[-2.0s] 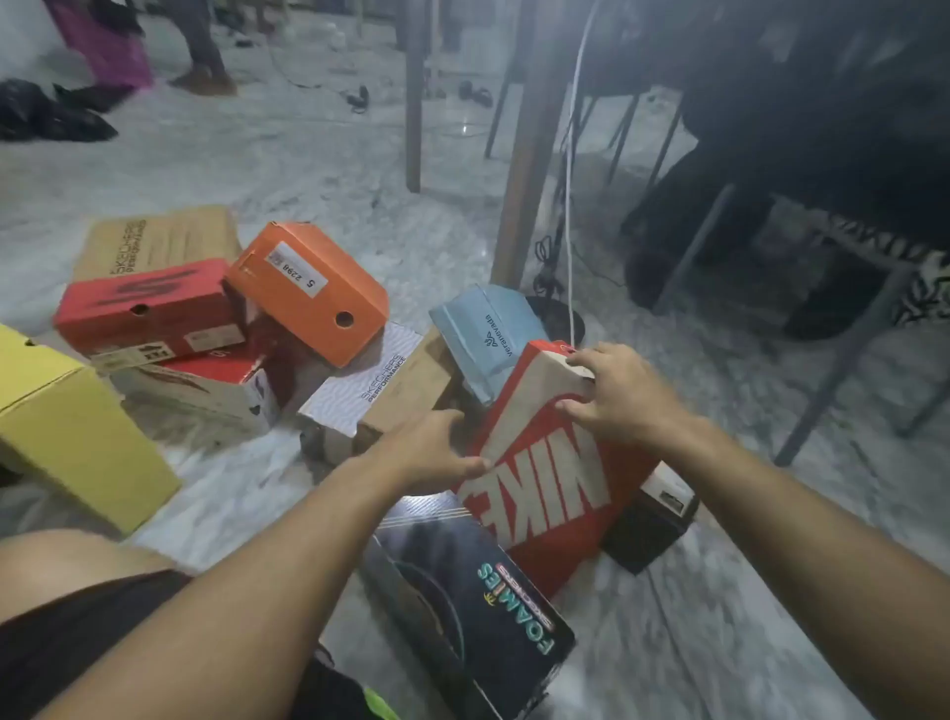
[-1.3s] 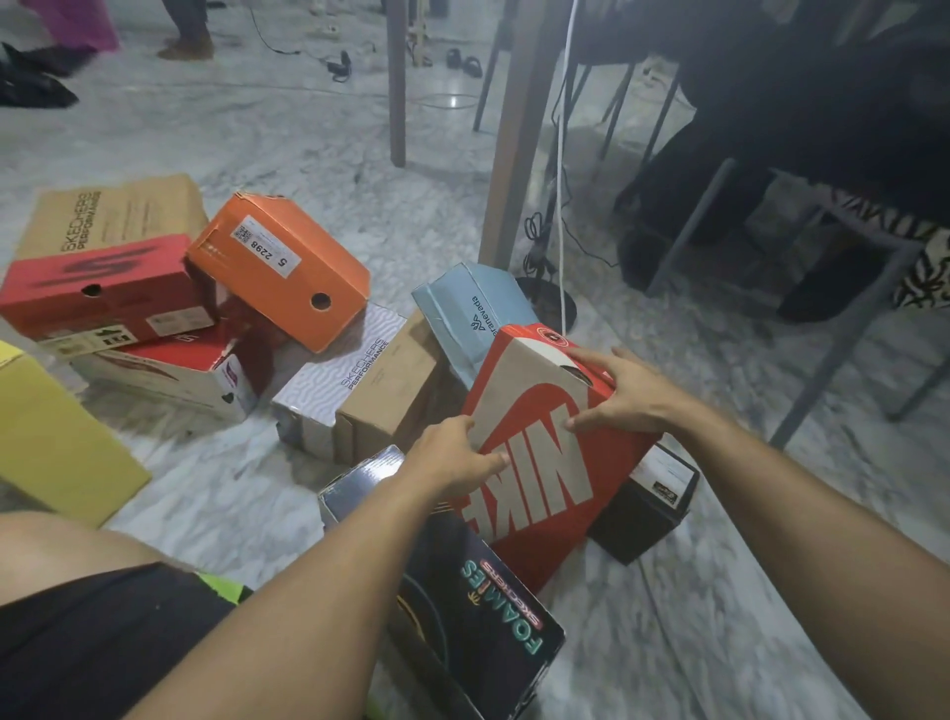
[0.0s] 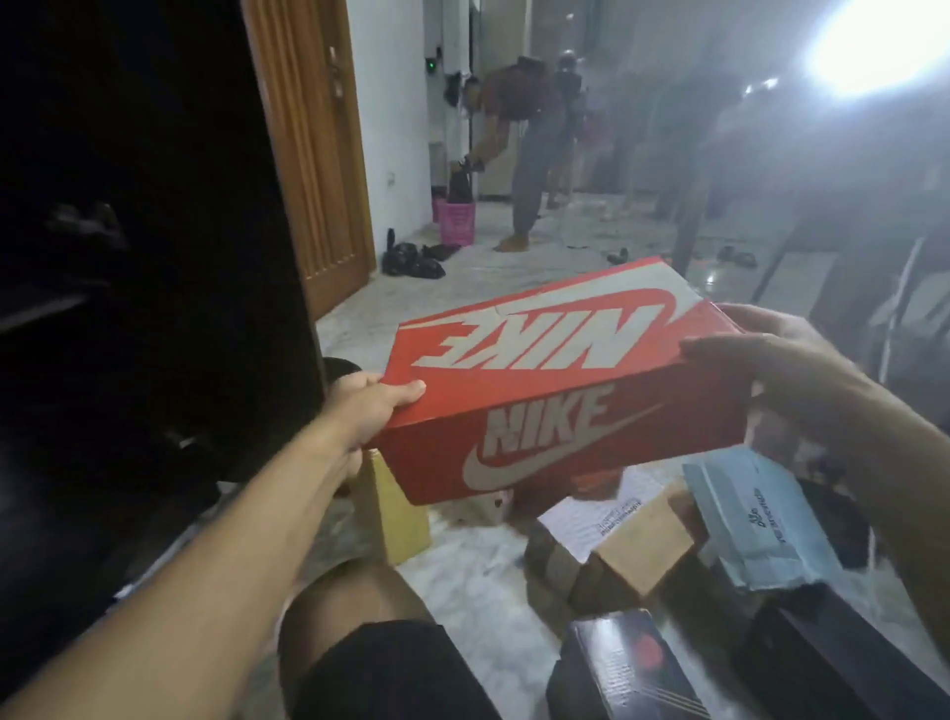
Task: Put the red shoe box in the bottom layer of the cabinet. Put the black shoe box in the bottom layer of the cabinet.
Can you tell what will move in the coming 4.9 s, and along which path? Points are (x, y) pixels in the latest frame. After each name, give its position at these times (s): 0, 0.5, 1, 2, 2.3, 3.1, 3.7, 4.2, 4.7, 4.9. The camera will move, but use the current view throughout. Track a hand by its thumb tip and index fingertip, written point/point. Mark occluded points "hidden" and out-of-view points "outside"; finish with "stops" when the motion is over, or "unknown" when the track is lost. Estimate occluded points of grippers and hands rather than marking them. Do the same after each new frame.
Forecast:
red Nike shoe box: (561, 383) (204, 405) (67, 477) (4, 518) outside outside (32, 476) stops
black Onitsuka Tiger shoe box: (839, 661) (839, 661) (839, 661) (839, 661) (839, 661) (839, 661) (839, 661) (839, 661) (905, 705) (910, 702)
left hand: (425, 387)/(415, 388) (166, 420)/(159, 398) outside outside outside (11, 523)/outside (323, 431)/(294, 415) (659, 544)/(609, 507) (768, 639)/(726, 584) (772, 660)/(737, 618)
right hand: (685, 350)/(680, 315) (416, 362)/(423, 340) (204, 421)/(232, 391) (116, 489)/(105, 474) (97, 474)/(87, 474) (92, 476)/(90, 456) (362, 439)/(362, 403) (712, 597)/(717, 548) outside/(921, 698) outside/(934, 682)

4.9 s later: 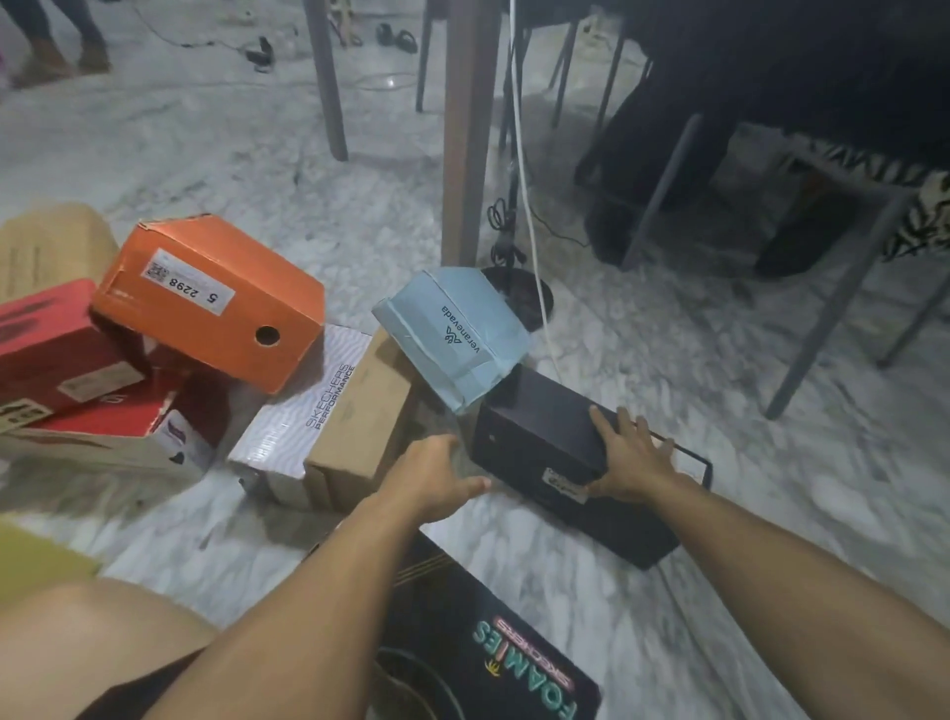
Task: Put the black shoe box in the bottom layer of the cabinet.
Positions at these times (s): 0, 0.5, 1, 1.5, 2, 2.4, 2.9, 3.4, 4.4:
black Onitsuka Tiger shoe box: (582, 465) (578, 496) (588, 484) (602, 429) (396, 387) (346, 404) (311, 391) outside hidden
left hand: (488, 478)/(457, 450) (496, 514)/(474, 466) (497, 481)/(473, 432) (481, 414)/(452, 348) (357, 416)/(277, 354) (319, 492)/(219, 375) (270, 469)/(193, 342) outside unknown
right hand: (579, 496)/(594, 405) (596, 533)/(615, 437) (645, 504)/(711, 439) (687, 380)/(798, 355) (513, 376)/(532, 329) (426, 450)/(467, 350) (435, 445)/(451, 361) (64, 411)/(110, 304) unknown

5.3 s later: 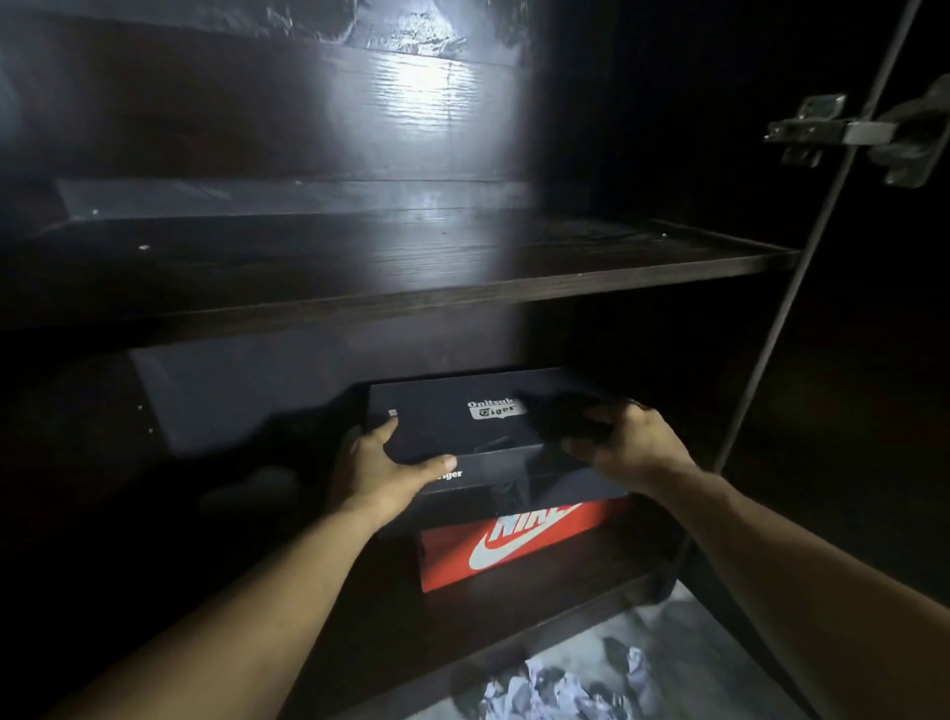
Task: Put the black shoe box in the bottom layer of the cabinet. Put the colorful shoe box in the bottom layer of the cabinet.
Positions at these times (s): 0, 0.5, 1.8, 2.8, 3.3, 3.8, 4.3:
black Onitsuka Tiger shoe box: (497, 442) (489, 418) (509, 466) stops
left hand: (453, 460)/(398, 415) (429, 448)/(416, 415) unknown
right hand: (564, 442)/(583, 413) (582, 419)/(575, 404) unknown

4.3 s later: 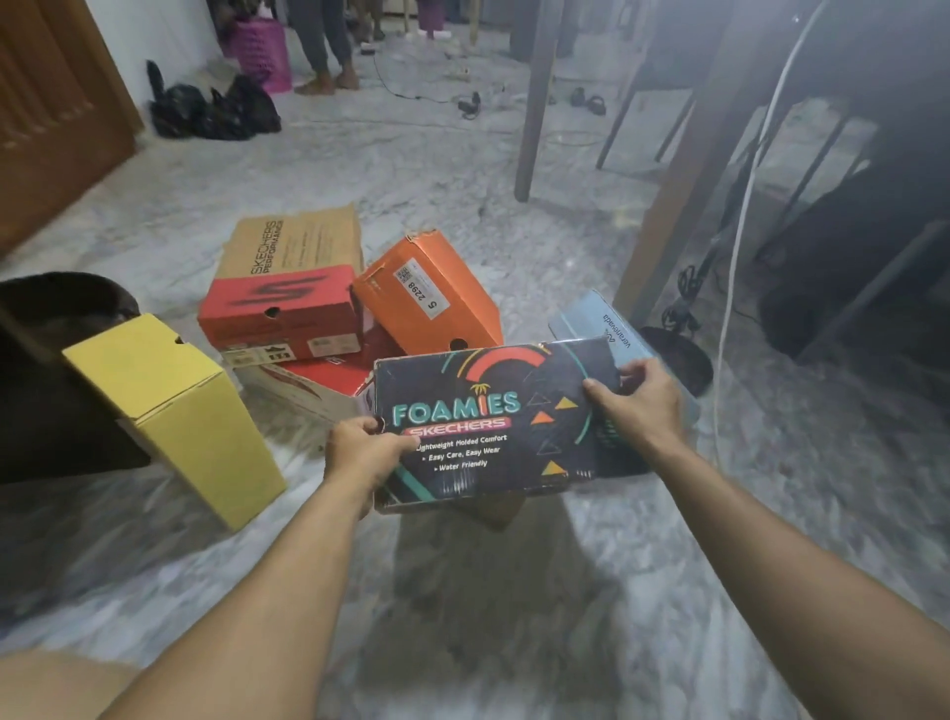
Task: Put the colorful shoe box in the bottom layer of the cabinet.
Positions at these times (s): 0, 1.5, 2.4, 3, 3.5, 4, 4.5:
colorful Skechers Foamies shoe box: (502, 423) outside hidden outside outside outside outside
left hand: (418, 444)/(398, 433) outside unknown
right hand: (587, 382)/(618, 376) (103, 353)/(170, 261) outside outside outside outside outside

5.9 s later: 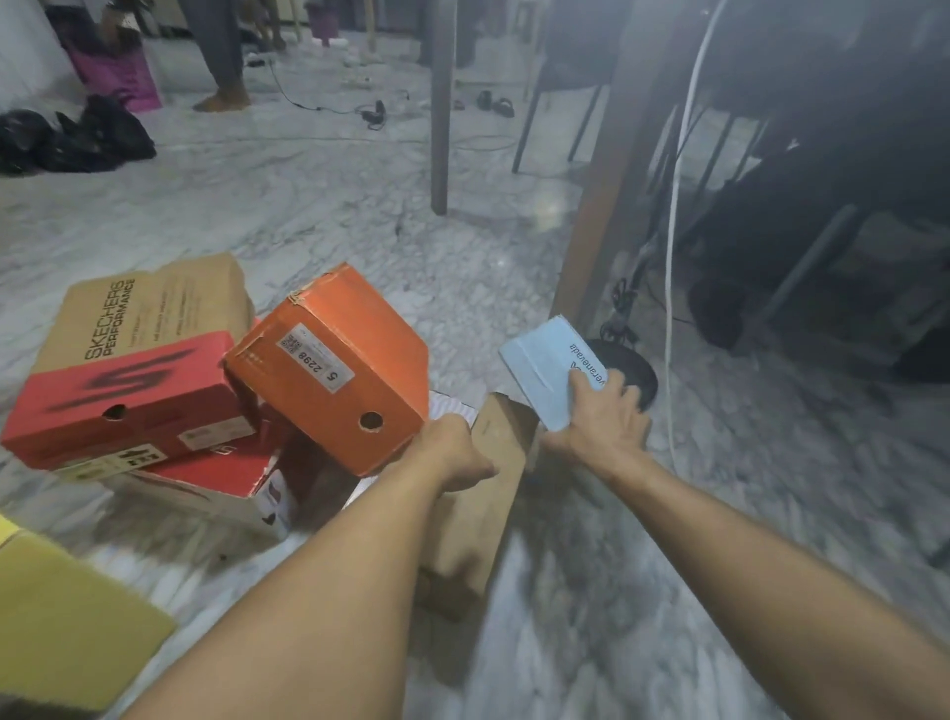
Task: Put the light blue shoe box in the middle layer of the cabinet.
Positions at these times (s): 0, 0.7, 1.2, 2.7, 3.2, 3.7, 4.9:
light blue Veranevada shoe box: (557, 371) (697, 507) (661, 461) hidden hidden hidden hidden
left hand: (495, 460)/(464, 443) (540, 518)/(528, 512) (558, 450)/(512, 459) unknown
right hand: (544, 438)/(575, 389) (775, 424)/(773, 437) (782, 333)/(744, 382) unknown

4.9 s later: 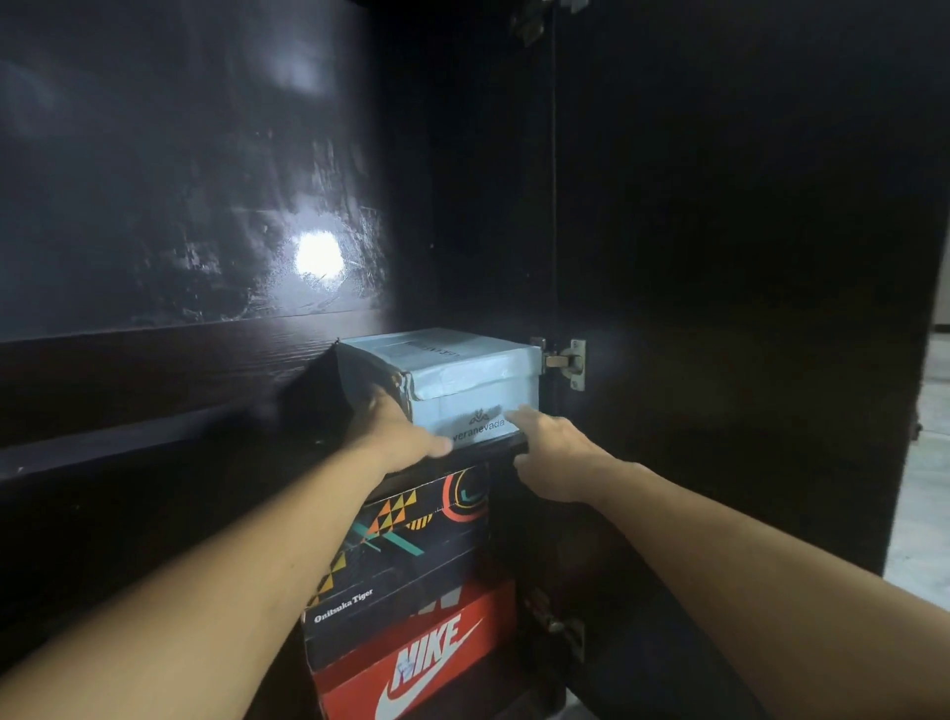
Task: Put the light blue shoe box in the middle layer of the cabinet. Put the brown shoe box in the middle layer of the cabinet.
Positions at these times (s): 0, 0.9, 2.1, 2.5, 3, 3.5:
light blue Veranevada shoe box: (441, 386) (656, 470) hidden hidden hidden hidden
right hand: (526, 457)/(504, 409) outside unknown

